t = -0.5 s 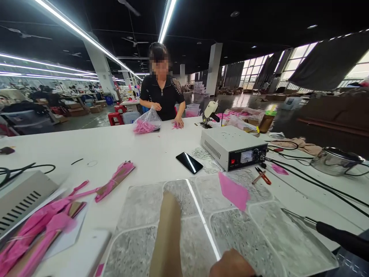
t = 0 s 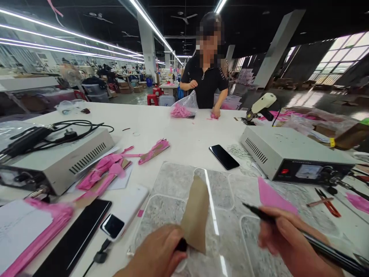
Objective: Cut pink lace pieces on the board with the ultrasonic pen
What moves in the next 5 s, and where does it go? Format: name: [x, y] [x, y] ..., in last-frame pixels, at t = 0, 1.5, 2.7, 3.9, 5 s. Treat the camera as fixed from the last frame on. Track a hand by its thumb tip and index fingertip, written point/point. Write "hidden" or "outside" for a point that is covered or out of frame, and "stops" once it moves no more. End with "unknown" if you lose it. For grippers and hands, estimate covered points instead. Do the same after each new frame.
brown cardboard piece: [196, 214] [207, 218] [205, 216] stops
black marker pen: hidden [217, 203] [218, 201] [221, 205] [225, 205]
left hand: [177, 246]/[179, 241] [215, 250]/[209, 236] [217, 243]/[207, 236] stops

